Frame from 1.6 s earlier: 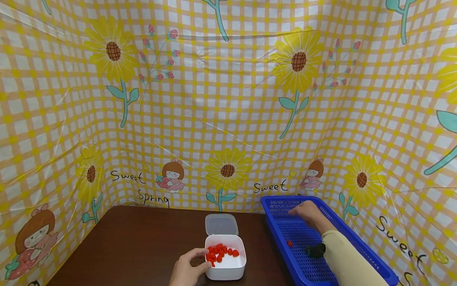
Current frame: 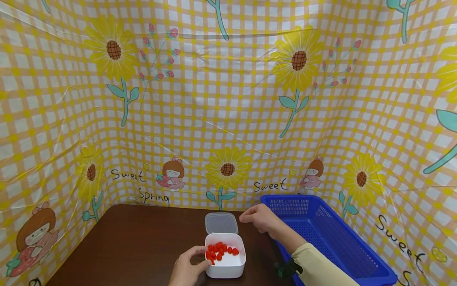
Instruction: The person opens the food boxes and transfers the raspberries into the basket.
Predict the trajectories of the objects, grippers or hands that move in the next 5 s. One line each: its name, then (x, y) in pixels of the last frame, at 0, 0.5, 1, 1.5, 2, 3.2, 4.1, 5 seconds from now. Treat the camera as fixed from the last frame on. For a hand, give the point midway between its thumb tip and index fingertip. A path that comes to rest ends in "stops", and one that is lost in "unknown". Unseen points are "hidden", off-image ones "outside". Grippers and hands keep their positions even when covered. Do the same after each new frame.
right hand: (252, 218) (238, 227) (229, 235) (225, 241) (223, 249) (221, 252) stops

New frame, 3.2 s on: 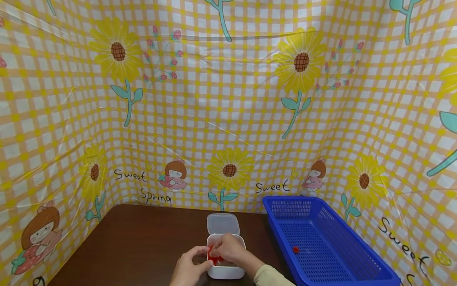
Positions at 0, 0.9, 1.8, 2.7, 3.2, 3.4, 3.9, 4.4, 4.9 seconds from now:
red raspberry: hidden hidden hidden (211, 252) (219, 237) (226, 229) (242, 211) (261, 203) (280, 206)
right hand: (223, 253) (223, 254) (223, 255) (224, 250) (233, 234) (239, 227) (255, 209) (274, 202) (292, 205)

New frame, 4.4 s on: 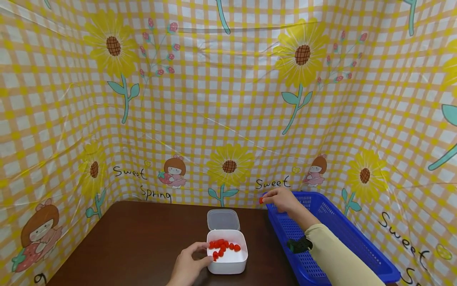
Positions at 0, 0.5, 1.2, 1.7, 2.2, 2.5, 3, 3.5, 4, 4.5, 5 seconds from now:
red raspberry: (261, 200) (280, 202) (298, 215) (299, 224) stops
right hand: (274, 198) (293, 201) (312, 215) (307, 213) (285, 204) (274, 205) (258, 217) (244, 229) (236, 237) (236, 243) (235, 246)

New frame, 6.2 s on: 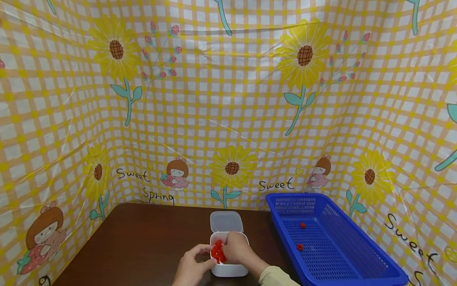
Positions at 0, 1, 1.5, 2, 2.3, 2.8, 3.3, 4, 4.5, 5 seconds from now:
red raspberry: hidden hidden hidden hidden (219, 248) (220, 239) (231, 222) (265, 205) (283, 204) (293, 212)
right hand: (236, 249) (236, 250) (235, 250) (234, 248) (234, 247) (233, 238) (244, 222) (277, 203) (295, 204) (305, 211)

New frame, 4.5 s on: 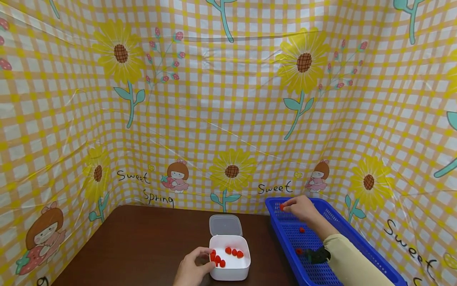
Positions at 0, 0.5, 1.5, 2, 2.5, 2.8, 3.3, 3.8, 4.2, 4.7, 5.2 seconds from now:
red raspberry: (282, 207) (292, 215) (306, 234) (314, 245) stops
right hand: (294, 207) (304, 214) (313, 229) (302, 220) (279, 213) (267, 216) (254, 225) (241, 232) (234, 240) (229, 246) (227, 250)

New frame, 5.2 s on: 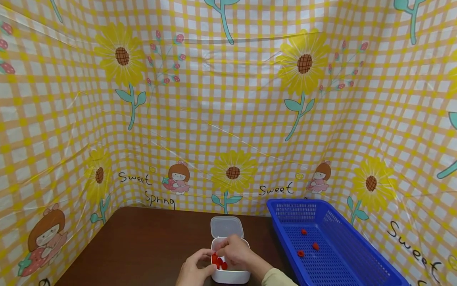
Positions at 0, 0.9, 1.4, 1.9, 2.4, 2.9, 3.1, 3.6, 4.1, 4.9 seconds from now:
red raspberry: (215, 255) hidden hidden hidden hidden hidden hidden (216, 258) (217, 255) (224, 237)
right hand: (228, 252) (229, 253) (229, 252) (228, 254) (228, 255) (230, 259) (231, 259) (232, 258) (233, 255) (236, 236)

